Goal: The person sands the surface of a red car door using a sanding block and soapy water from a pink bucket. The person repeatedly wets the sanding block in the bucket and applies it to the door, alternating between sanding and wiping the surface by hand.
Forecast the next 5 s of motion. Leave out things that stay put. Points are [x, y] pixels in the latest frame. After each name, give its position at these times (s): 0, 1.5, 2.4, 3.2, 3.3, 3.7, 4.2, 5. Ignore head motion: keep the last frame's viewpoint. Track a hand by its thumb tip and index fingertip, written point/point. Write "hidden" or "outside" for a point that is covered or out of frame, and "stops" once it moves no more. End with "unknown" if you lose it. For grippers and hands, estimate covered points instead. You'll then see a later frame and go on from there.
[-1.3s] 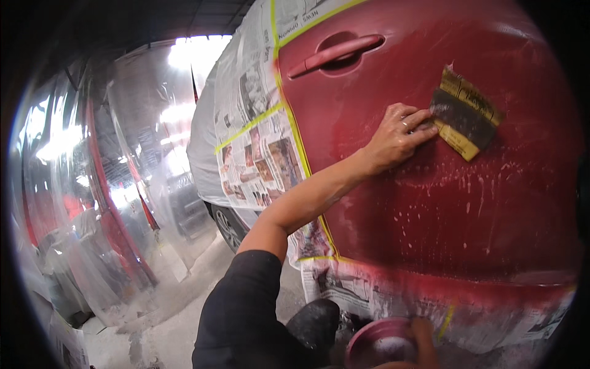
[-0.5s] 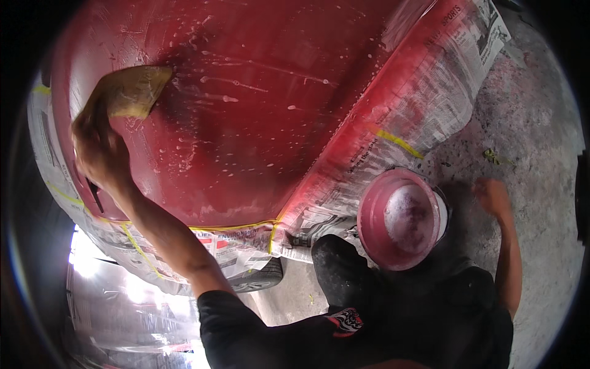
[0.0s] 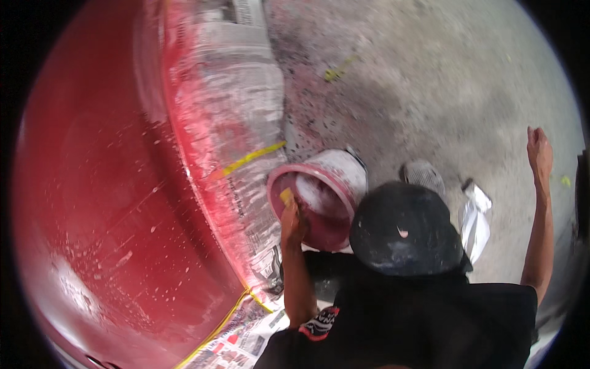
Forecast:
black sanding block: hidden [329, 170] [312, 175] hidden hidden hidden [319, 162] [297, 187]
left hand: [287, 200]/[292, 198] [298, 217]/[301, 208] [61, 189]/[40, 217] [153, 198]/[116, 214] [245, 194]/[227, 190] [340, 169]/[336, 161] [348, 166]/[345, 160] [357, 164]/[355, 159]
right hand: [521, 137]/[524, 139] [326, 179]/[316, 173] [315, 177]/[307, 172] [314, 171]/[308, 162] [308, 170]/[302, 159] [350, 159]/[342, 156] [324, 170]/[316, 163] [300, 187]/[286, 182]

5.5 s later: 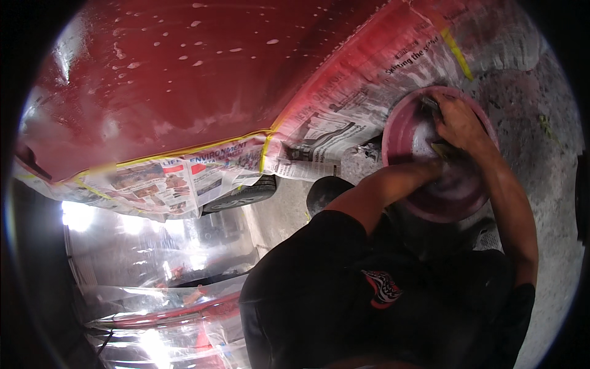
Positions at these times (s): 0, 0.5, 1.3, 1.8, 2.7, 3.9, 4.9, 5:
black sanding block: [431, 107] [431, 103] [436, 101] [428, 116] [428, 117] [423, 116] [420, 114] [425, 110]
left hand: [464, 159]/[466, 155] [466, 148]/[467, 145] [357, 42]/[353, 28] unknown
right hand: [442, 117]/[433, 92] [441, 112]/[432, 86] [440, 109]/[434, 86] [436, 127]/[433, 107] [439, 132]/[435, 115] [434, 126]/[428, 112] [433, 124]/[429, 111] [437, 123]/[432, 108]

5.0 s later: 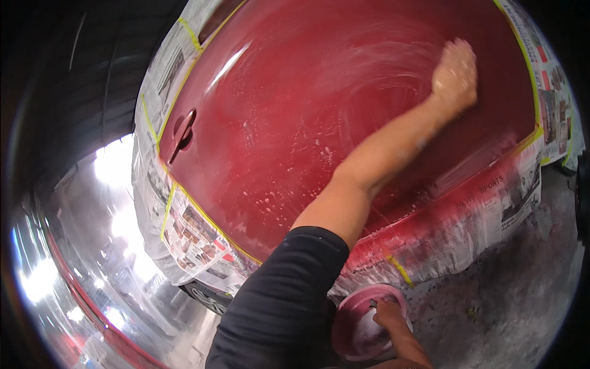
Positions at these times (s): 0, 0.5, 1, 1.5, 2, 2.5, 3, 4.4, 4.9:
black sanding block: [374, 304] [376, 306] [373, 303] [374, 307] [383, 309] [380, 308] [383, 308] [389, 305] [397, 300]
left hand: [471, 78]/[469, 51] [357, 55]/[351, 31] [469, 35]/[462, 12] [374, 169]/[382, 146] [319, 44]/[307, 25] [325, 104]/[315, 79] [367, 101]/[367, 92] [330, 216]/[336, 197] [365, 310]/[364, 305]
right hand: [379, 314]/[381, 305] [379, 314]/[382, 305] [376, 313]/[378, 305] [379, 316]/[381, 309] [384, 316]/[387, 308] [385, 315]/[388, 305] [388, 315]/[390, 306] [392, 316]/[395, 302] [388, 307]/[393, 295]

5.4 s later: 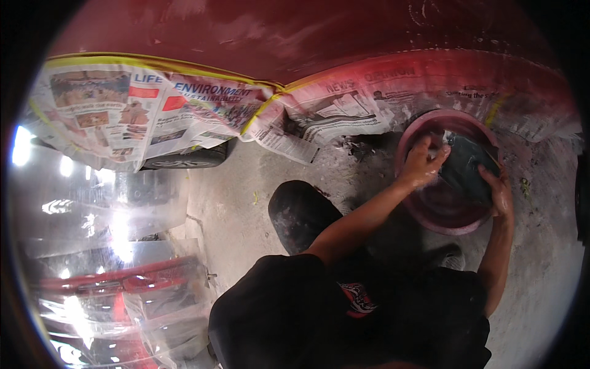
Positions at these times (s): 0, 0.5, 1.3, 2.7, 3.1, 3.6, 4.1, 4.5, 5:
yellow-backed sandpaper sheet: hidden hidden [453, 172] [485, 174] [483, 180] [488, 176] [473, 148] [477, 176] [475, 169]
yellow-backed sandpaper sheet: [468, 166] [480, 158] [470, 149] hidden hidden hidden [486, 172] [499, 172] [512, 171]
black sanding block: [487, 147] [505, 150] hidden [500, 185] [503, 188] [510, 186] [516, 190] [507, 189] hidden
left hand: [451, 152]/[438, 140] [443, 203]/[444, 196] [451, 140]/[469, 146] [482, 187]/[487, 165] [483, 198]/[490, 171] [485, 200]/[491, 166] [458, 160]/[473, 155] [478, 191]/[482, 172] [472, 180]/[473, 171]
right hand: [482, 164]/[486, 147] [496, 163]/[497, 156] [451, 186]/[465, 156] [493, 176]/[493, 168] [493, 179]/[493, 170] [496, 180]/[498, 174] [503, 183]/[509, 171] [494, 183]/[498, 166] [506, 166]/[491, 158]

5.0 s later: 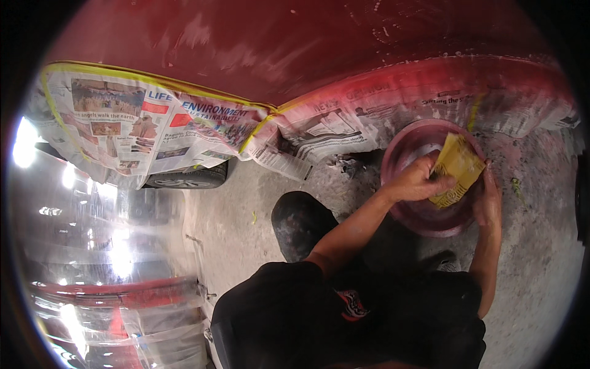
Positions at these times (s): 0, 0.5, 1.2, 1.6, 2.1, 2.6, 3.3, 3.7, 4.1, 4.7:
yellow-backed sandpaper sheet: [456, 171] [448, 154] [453, 180] [449, 168] [461, 189] [435, 157] [403, 151] [421, 166] [451, 177] [449, 173]
yellow-backed sandpaper sheet: [495, 168] [507, 167] [461, 196] [467, 174] hidden hidden hidden hidden hidden hidden
black sanding block: hidden hidden hidden hidden hidden hidden [430, 154] [431, 165] [471, 176] [456, 181]
left hand: [452, 180]/[454, 173] [440, 160]/[443, 164] [449, 170]/[459, 164] [449, 166]/[456, 154] [438, 184]/[447, 185] [435, 152]/[439, 145] [406, 147]/[414, 137] [402, 143]/[426, 131] [443, 154]/[465, 138] [453, 165]/[453, 142]
right hand: [488, 164]/[474, 159] [513, 175]/[513, 167] [470, 173]/[472, 161] [468, 175]/[466, 165] [496, 197]/[490, 188] [438, 174]/[442, 161] [430, 172]/[450, 135] [426, 179]/[438, 154] [456, 185]/[483, 176] [446, 197]/[459, 172]

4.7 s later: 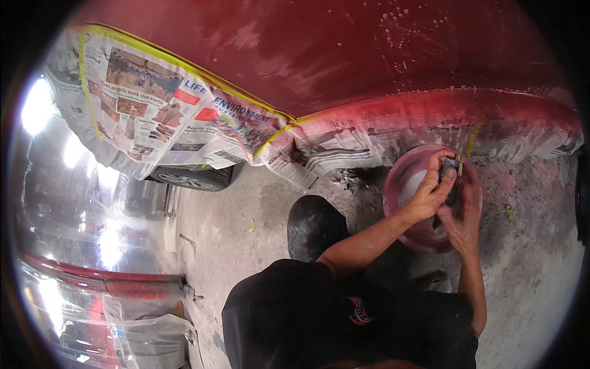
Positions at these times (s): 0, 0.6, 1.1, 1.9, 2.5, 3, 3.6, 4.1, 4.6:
yellow-backed sandpaper sheet: [450, 177] [466, 211] [484, 167] hidden hidden hidden hidden hidden hidden
black sanding block: [455, 184] [466, 211] [486, 163] hidden hidden hidden hidden hidden hidden
left hand: [453, 171]/[454, 153] [450, 213]/[470, 172] [445, 204]/[461, 190] unknown
right hand: [446, 197]/[458, 177] [487, 202]/[460, 190] [464, 167]/[468, 165] [457, 168]/[461, 155] [452, 165]/[460, 146] [455, 168]/[462, 151] [449, 160]/[451, 150] [448, 158]/[448, 156] [456, 154]/[459, 146]

